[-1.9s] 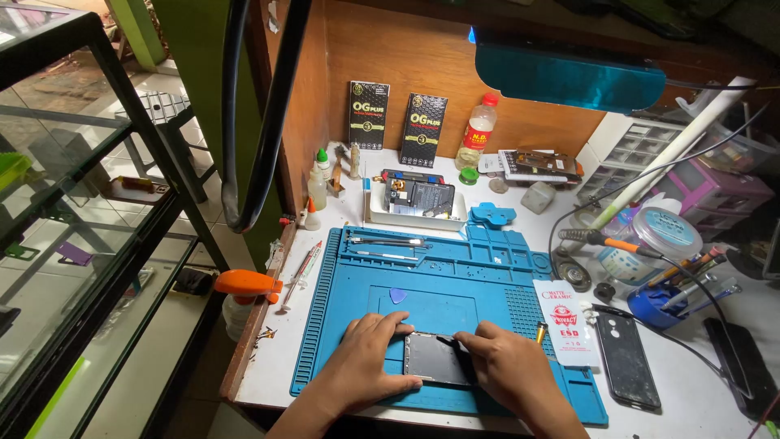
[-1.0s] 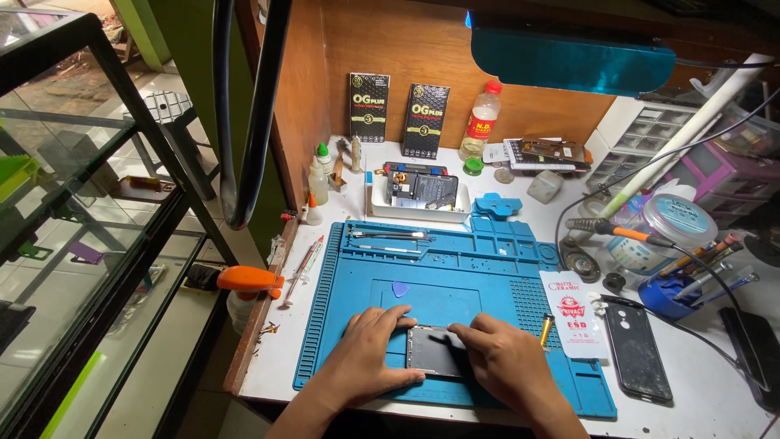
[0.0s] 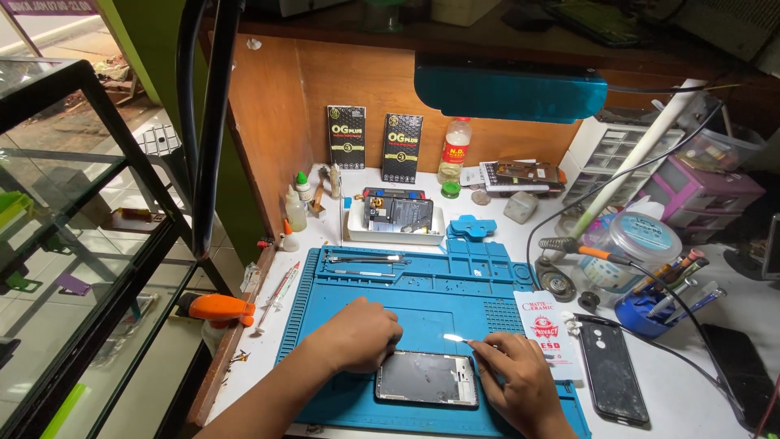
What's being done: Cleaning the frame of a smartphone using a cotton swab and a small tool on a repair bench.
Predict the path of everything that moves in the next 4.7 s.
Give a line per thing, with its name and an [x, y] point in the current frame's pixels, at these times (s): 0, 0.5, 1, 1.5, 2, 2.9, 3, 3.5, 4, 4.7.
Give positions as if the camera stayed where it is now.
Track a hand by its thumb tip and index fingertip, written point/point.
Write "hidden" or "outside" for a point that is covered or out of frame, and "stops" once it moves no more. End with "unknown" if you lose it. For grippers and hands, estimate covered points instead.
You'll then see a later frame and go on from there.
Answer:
left hand: [386, 349]/[385, 352] [406, 326]/[402, 327] [413, 346]/[406, 341] [405, 347]/[400, 347] [403, 333]/[389, 341] [409, 355]/[398, 353] [408, 354]/[400, 351] [406, 351]/[395, 351] [408, 350]/[394, 350] [402, 330]/[400, 329]

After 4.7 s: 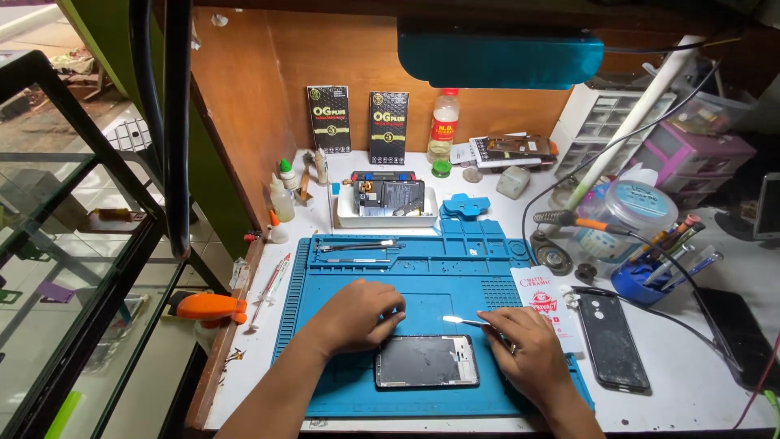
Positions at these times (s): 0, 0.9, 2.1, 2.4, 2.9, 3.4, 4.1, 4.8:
smartphone frame: [427, 361] [430, 364] [430, 363] [431, 363] [431, 357] [423, 362] [419, 366] [387, 359]
thin metal scraper tool: [480, 324] [489, 349] [487, 345] [489, 342] [511, 330] [480, 346] [492, 317] [501, 325]
left hand: [400, 319]/[398, 317] [420, 402]/[421, 342] [419, 403]/[419, 345] [420, 403]/[418, 345] [426, 397]/[420, 339] [421, 337]/[410, 330] [447, 318]/[441, 322] [388, 304]/[388, 307]
right hand: [486, 333]/[478, 312] [504, 365]/[492, 345] [507, 355]/[489, 341] [509, 348]/[487, 336] [520, 342]/[510, 323] [494, 370]/[481, 339] [495, 343]/[492, 322] [452, 381]/[450, 361]

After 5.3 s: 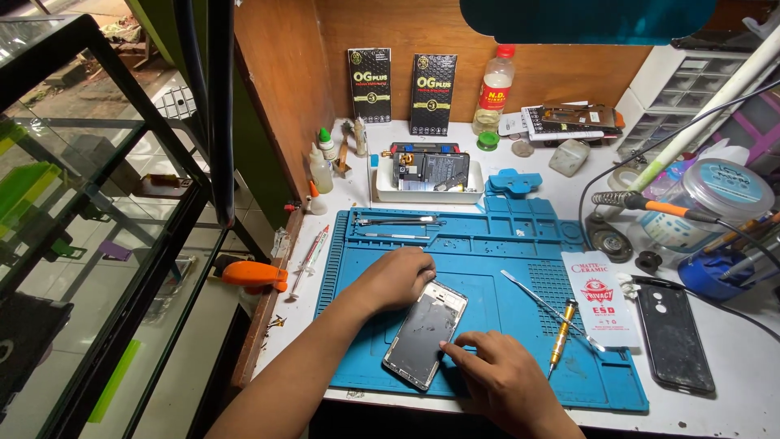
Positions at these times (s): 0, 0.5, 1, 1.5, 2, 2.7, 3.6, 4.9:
smartphone frame: [425, 334] [425, 334] [425, 334] [426, 333] [426, 334] [428, 335] [435, 345] [464, 311]
thin metal scraper tool: [551, 310] [551, 310] [551, 310] [551, 310] [551, 310] [551, 310] [544, 294] [530, 352]
left hand: [431, 275]/[429, 280] [432, 272]/[433, 277] [431, 269]/[431, 275] [431, 266]/[433, 272] [424, 260]/[429, 254] [146, 340]/[158, 323] [418, 385]/[421, 307] [458, 346]/[451, 323]
right hand: [460, 369]/[442, 341] [457, 370]/[441, 348] [458, 367]/[442, 350] [457, 368]/[443, 348] [457, 370]/[443, 348] [461, 371]/[447, 351] [562, 323]/[548, 292] [542, 365]/[534, 348]

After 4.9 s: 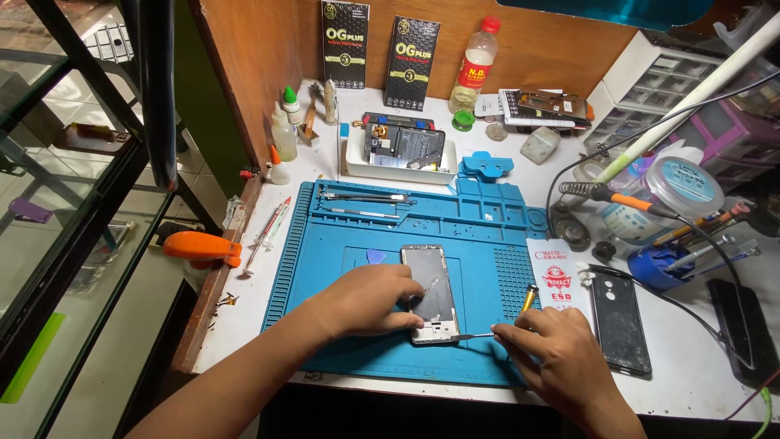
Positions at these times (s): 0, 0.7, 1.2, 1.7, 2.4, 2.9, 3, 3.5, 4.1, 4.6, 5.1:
thin metal scraper tool: [490, 334] [482, 331] [482, 330] [475, 330] [471, 331] [464, 333] stops
right hand: [501, 346]/[494, 330] [496, 340]/[485, 325] [493, 334]/[487, 328] [485, 330]/[481, 328] [485, 329]/[477, 330] [478, 332]/[469, 329] [483, 330]/[474, 328] [473, 331]/[467, 330] stops

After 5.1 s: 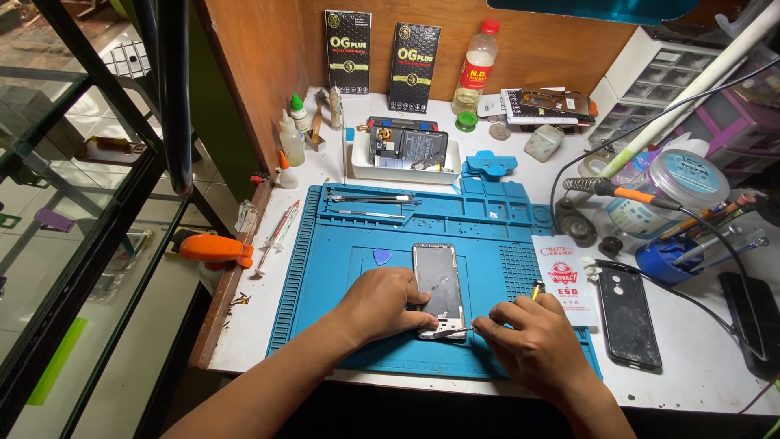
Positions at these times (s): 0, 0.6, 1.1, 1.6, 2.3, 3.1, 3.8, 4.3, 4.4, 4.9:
right hand: [481, 327]/[476, 325] [484, 327]/[475, 327] [480, 329]/[474, 328] [471, 328]/[467, 326] [483, 325]/[474, 327] [476, 330]/[469, 331] [473, 330]/[466, 331] [479, 333]/[471, 334] [470, 332]/[465, 333] [466, 343]/[460, 331]

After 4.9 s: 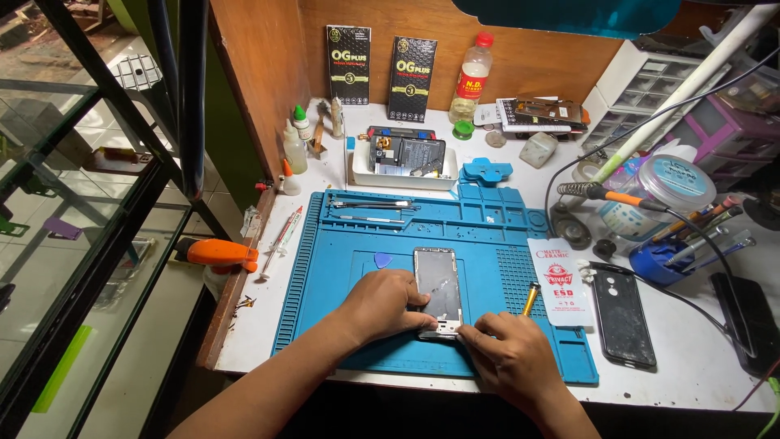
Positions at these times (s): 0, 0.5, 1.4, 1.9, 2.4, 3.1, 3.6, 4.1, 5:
thin metal scraper tool: [456, 335] [459, 337] [469, 328] [476, 323] [477, 324] [495, 335] [489, 339] [486, 339] [482, 341]
left hand: [435, 326]/[427, 298] [417, 314]/[423, 300] [417, 333]/[418, 337] [411, 333]/[412, 339] [406, 332]/[404, 339] [392, 339]/[404, 330] [381, 292]/[376, 298] [394, 334]/[395, 296] [419, 347]/[414, 329]
right hand: [466, 342]/[459, 330] [466, 344]/[457, 330] [482, 334]/[476, 320] [485, 332]/[481, 314] [484, 334]/[481, 313] [504, 346]/[496, 327] [496, 346]/[489, 333] [490, 343]/[490, 337] [486, 343]/[490, 343]

